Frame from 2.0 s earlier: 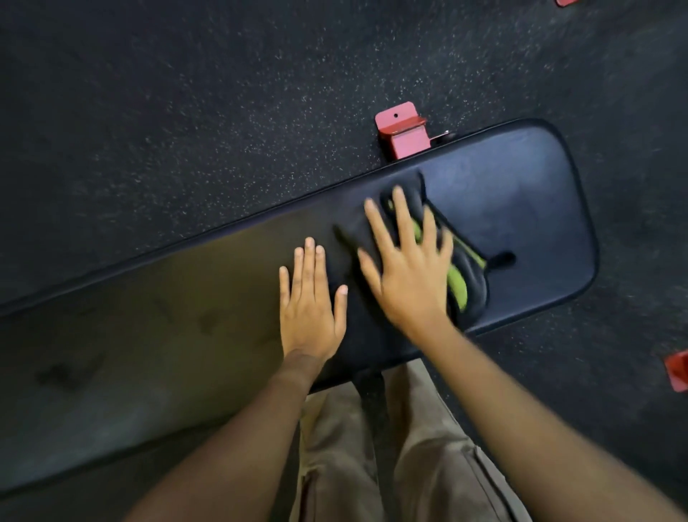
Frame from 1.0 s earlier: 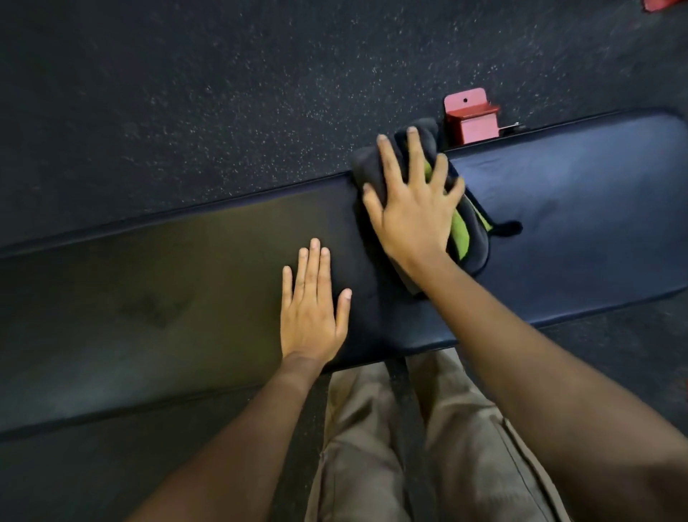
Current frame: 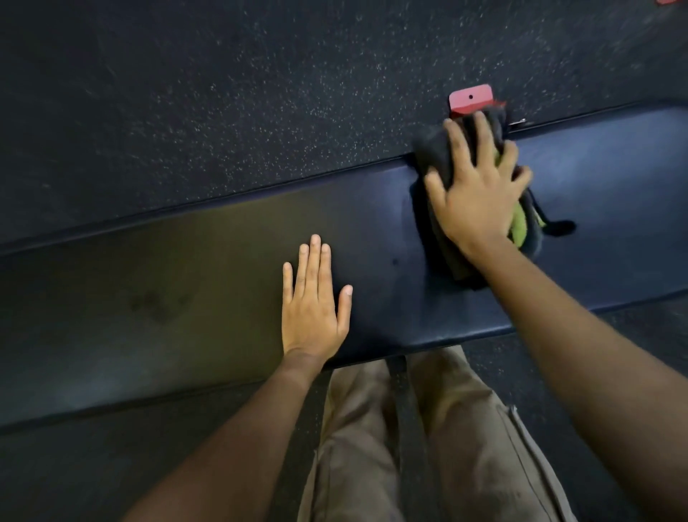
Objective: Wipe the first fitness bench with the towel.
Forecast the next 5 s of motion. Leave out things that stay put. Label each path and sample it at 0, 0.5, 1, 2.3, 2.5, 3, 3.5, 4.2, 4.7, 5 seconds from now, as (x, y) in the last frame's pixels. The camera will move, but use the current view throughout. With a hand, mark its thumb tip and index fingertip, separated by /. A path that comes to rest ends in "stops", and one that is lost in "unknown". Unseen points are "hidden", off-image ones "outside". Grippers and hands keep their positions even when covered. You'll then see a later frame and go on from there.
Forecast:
grey and green towel: (478, 194) (546, 186) (659, 166) (607, 261) (552, 213) (459, 242) (384, 255) (236, 258) (176, 266) (200, 340)
left hand: (344, 281)/(320, 244) (418, 270)/(395, 231) (504, 246)/(482, 209) (434, 252)/(404, 218) (390, 265)/(362, 233) (305, 295)/(276, 265) (239, 318)/(210, 290) (167, 346)/(135, 320) (106, 345)/(78, 320) (89, 345)/(62, 319)
right hand: (430, 171)/(451, 120) (498, 167)/(514, 116) (608, 150)/(629, 96) (548, 276)/(540, 228) (507, 181)/(545, 138) (413, 216)/(440, 170) (336, 240)/(350, 190) (183, 272)/(175, 221) (123, 271)/(123, 220) (166, 361)/(153, 317)

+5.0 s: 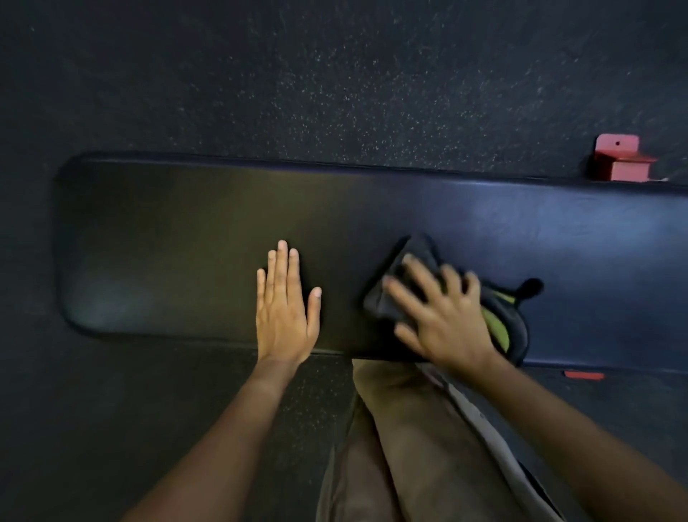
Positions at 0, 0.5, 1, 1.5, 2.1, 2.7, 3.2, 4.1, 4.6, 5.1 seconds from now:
grey and green towel: (446, 305) (444, 314) (350, 309) (232, 309) (139, 252) (81, 197) (95, 181) (391, 186) (387, 181) (567, 196)
left hand: (314, 280)/(288, 247) (302, 300)/(279, 258) (201, 276)/(179, 240) (117, 290)/(97, 254) (91, 314)/(69, 280) (91, 313)/(65, 277) (90, 279)/(74, 243) (310, 179)/(297, 161) (308, 176)/(293, 162) (439, 171)/(417, 169)
right hand: (395, 316)/(389, 269) (393, 324)/(390, 275) (305, 320)/(299, 269) (186, 331)/(173, 286) (106, 279)/(89, 234) (13, 221)/(52, 194) (23, 196)/(47, 162) (322, 140)/(347, 130) (313, 134)/(335, 132) (512, 147)/(518, 150)

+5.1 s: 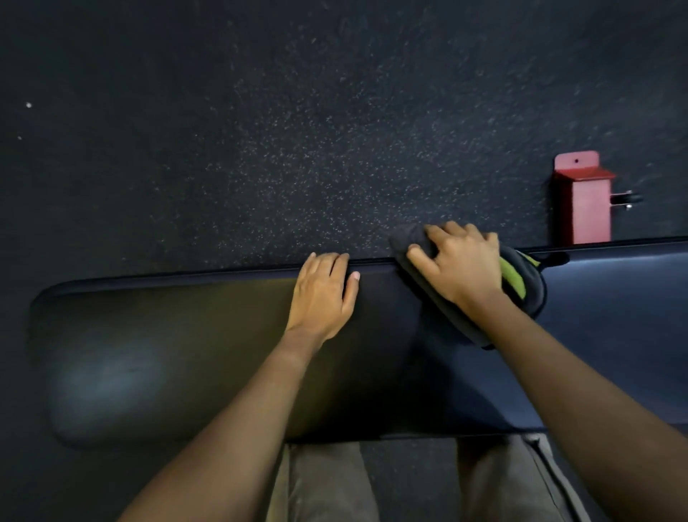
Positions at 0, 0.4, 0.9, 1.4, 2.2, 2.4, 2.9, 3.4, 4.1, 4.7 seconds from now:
grey and green towel: (473, 280) (686, 265) outside outside outside outside outside (620, 431) (391, 439) (172, 445)
left hand: (352, 272)/(341, 262) (612, 254)/(578, 244) outside outside outside outside outside (569, 391)/(591, 370) (340, 410)/(365, 386) (112, 423)/(138, 398)
right hand: (413, 243)/(430, 233) (626, 224)/(625, 222) outside outside outside outside outside (677, 422)/(676, 445) (421, 430)/(442, 445) (188, 441)/(225, 459)

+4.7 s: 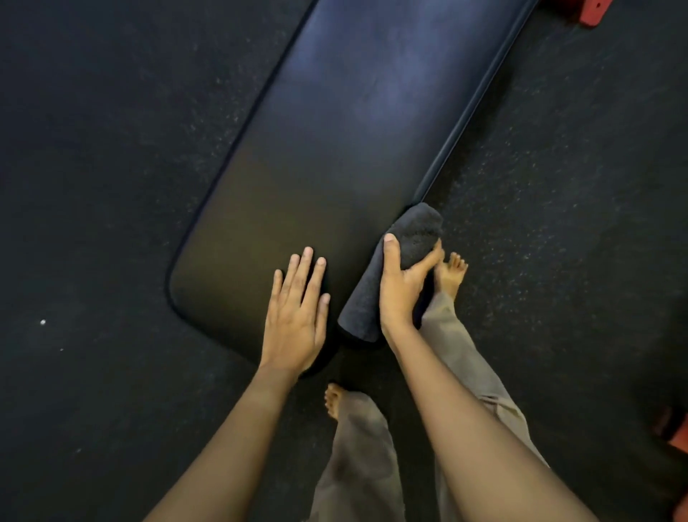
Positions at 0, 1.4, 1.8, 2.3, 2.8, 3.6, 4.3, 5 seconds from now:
grey and green towel: (387, 272) (248, 321) (266, 320) (231, 182) (244, 151) (279, 220) (333, 303) hidden
left hand: (325, 293)/(320, 257) (131, 358)/(177, 323) (142, 388)/(183, 353) (170, 271)/(166, 265) (172, 255)/(178, 252) (193, 280)/(176, 273) (207, 367)/(203, 344) unknown
right hand: (392, 240)/(436, 236) (239, 365)/(197, 340) (267, 370)/(234, 349) (180, 214)/(185, 174) (196, 184)/(207, 149) (273, 264)/(236, 236) (312, 323)/(281, 282) unknown

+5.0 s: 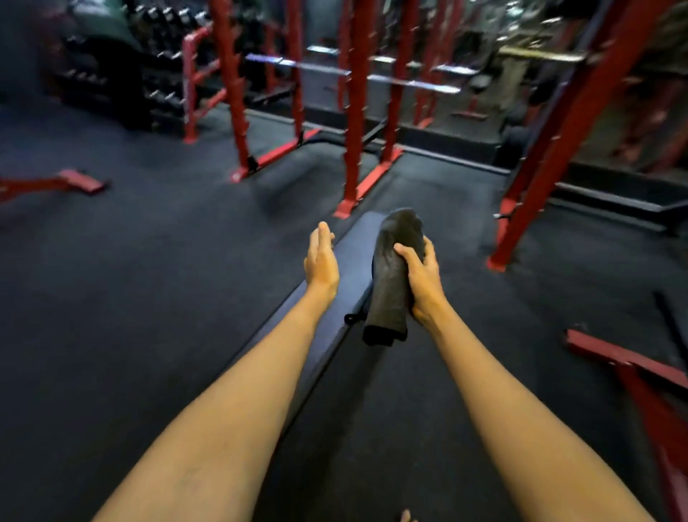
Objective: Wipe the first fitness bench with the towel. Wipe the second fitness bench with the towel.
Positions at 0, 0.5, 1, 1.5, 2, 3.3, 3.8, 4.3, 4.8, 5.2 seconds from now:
grey and green towel: (392, 277) (638, 250) outside outside outside outside outside outside outside outside
left hand: (322, 225)/(330, 224) (592, 179)/(605, 184) outside outside outside (687, 279)/(684, 287) (682, 299)/outside (679, 300)/outside (680, 300)/outside (687, 304)/outside
right hand: (395, 246)/(405, 232) (678, 206)/(675, 209) outside outside outside (684, 284)/outside outside outside (687, 310)/outside outside

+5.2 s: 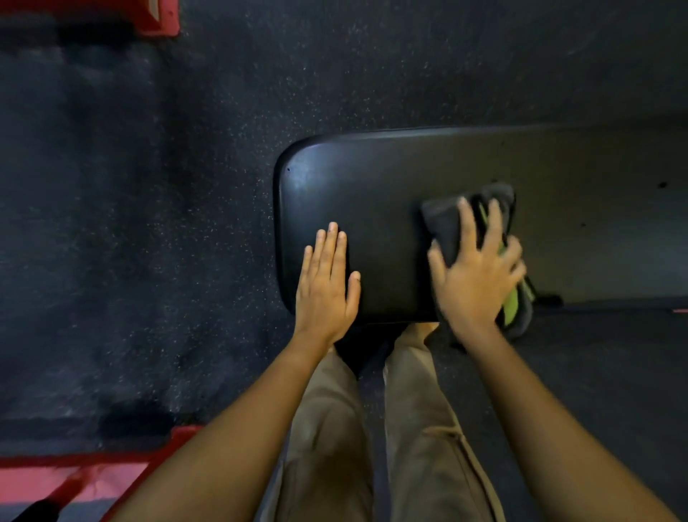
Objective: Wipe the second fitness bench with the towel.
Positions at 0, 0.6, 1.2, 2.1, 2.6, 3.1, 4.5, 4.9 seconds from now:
grey and green towel: (478, 262) (533, 281) (601, 229) (622, 231) (598, 201) (591, 163) (547, 253) (604, 238)
left hand: (351, 268)/(337, 231) (448, 250)/(426, 212) (446, 250)/(424, 213) (445, 250)/(424, 214) (446, 250)/(426, 212) (457, 196)/(434, 159) (454, 188)/(428, 151) (508, 209)/(493, 173)
right hand: (433, 246)/(461, 204) (489, 274)/(511, 229) (555, 211)/(582, 163) (572, 213)/(603, 171) (553, 181)/(588, 140) (545, 133)/(585, 97) (500, 241)/(516, 207) (552, 231)/(571, 190)

